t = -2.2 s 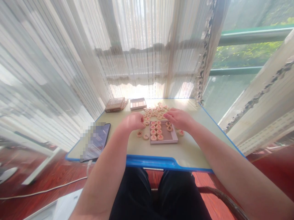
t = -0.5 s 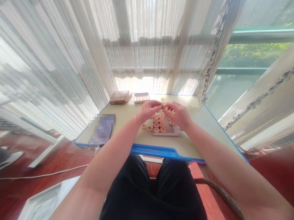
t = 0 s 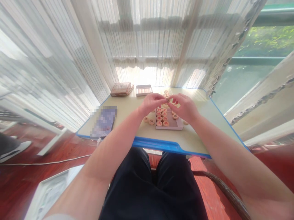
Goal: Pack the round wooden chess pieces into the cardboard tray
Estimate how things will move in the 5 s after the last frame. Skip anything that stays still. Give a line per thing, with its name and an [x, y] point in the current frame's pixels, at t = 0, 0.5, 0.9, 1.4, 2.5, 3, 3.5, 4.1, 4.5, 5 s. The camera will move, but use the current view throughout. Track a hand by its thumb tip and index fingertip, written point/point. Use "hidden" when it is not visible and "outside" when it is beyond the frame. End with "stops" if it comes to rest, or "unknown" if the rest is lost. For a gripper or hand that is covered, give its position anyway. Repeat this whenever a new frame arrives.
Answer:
round wooden chess piece: [168, 100] [176, 103] [174, 111] stops
left hand: [168, 100]/[165, 101] [160, 98]/[159, 100] [159, 99]/[159, 102] [159, 100]/[158, 104] [152, 97]/[150, 101] [145, 98]/[146, 101] [145, 105]/[147, 102] [151, 104]/[149, 101] [151, 104]/[150, 101] [148, 105]/[153, 103]
right hand: [169, 103]/[169, 99] [174, 107]/[174, 104] [174, 111]/[173, 109] [175, 112]/[173, 109] [177, 109]/[173, 108] [186, 102]/[183, 101] [184, 109]/[184, 108] [181, 108]/[180, 106] [179, 105]/[176, 102] [178, 104]/[172, 106]

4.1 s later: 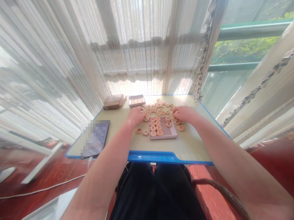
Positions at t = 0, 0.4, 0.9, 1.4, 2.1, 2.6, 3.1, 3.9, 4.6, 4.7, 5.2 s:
round wooden chess piece: hidden hidden hidden hidden hidden hidden [171, 113] [171, 111] [168, 123] stops
left hand: [144, 114]/[143, 111] [144, 114]/[143, 111] [142, 115]/[146, 113] [142, 115]/[147, 113] [143, 113]/[147, 113] [144, 113]/[147, 113] [145, 113]/[147, 112] [145, 112]/[148, 111] [147, 110]/[150, 110] stops
right hand: [174, 115]/[173, 113] [172, 113]/[169, 110] [170, 112]/[165, 113] [170, 113]/[170, 114] [169, 113]/[168, 113] [172, 113]/[168, 113] [169, 114]/[169, 113] [170, 114]/[170, 110] [170, 124]/[167, 125] stops

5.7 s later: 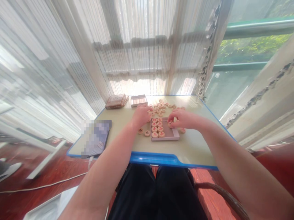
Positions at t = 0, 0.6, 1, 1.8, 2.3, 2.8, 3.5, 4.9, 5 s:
round wooden chess piece: hidden hidden hidden hidden [154, 107] [161, 110] [164, 110] [170, 130] [172, 128]
left hand: [146, 114]/[152, 111] [150, 112]/[157, 109] [158, 109]/[158, 110] [154, 113]/[154, 112] [155, 107]/[154, 106] [163, 111]/[162, 106] [164, 111]/[166, 109] [151, 103]/[152, 113] [151, 103]/[152, 113]
right hand: [171, 124]/[169, 123] [172, 107]/[175, 115] [171, 107]/[174, 114] [171, 107]/[176, 115] [171, 111]/[168, 110] [165, 114]/[163, 109] [165, 113]/[162, 108] [173, 133]/[171, 130] [173, 131]/[171, 127]

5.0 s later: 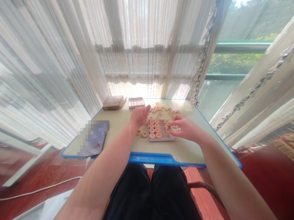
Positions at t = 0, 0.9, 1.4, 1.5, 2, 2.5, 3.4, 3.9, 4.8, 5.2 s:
right hand: [169, 132]/[167, 129] [166, 135]/[164, 133] [169, 133]/[168, 133] [169, 133]/[168, 133] [169, 132]/[168, 131] [170, 126]/[169, 125] [168, 127]/[166, 125] [167, 124]/[166, 123] [175, 118]/[173, 116] [176, 120]/[173, 120]

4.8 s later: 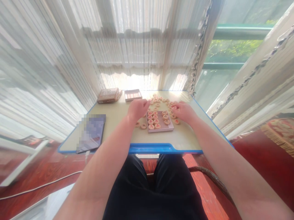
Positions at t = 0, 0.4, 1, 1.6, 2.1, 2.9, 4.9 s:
left hand: [150, 101]/[145, 110] [146, 101]/[145, 107] [141, 106]/[145, 104] [141, 108]/[145, 104] [138, 107]/[143, 103] [137, 104]/[141, 102] [138, 106]/[141, 100]

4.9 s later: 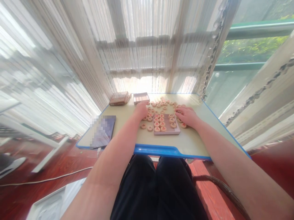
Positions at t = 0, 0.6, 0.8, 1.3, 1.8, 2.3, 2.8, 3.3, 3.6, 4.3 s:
left hand: [145, 108]/[149, 103] [147, 110]/[152, 107] [148, 113]/[155, 109] [147, 111]/[152, 108] [150, 109]/[151, 109] [150, 109]/[149, 108] [151, 109]/[149, 105] [149, 105]/[142, 99] [150, 107]/[140, 99] [147, 103]/[143, 99]
right hand: [176, 113]/[175, 111] [179, 111]/[177, 110] [180, 110]/[177, 108] [183, 111]/[179, 109] [182, 111]/[179, 109] [185, 112]/[183, 111] [182, 113]/[183, 113] [178, 113]/[179, 111] stops

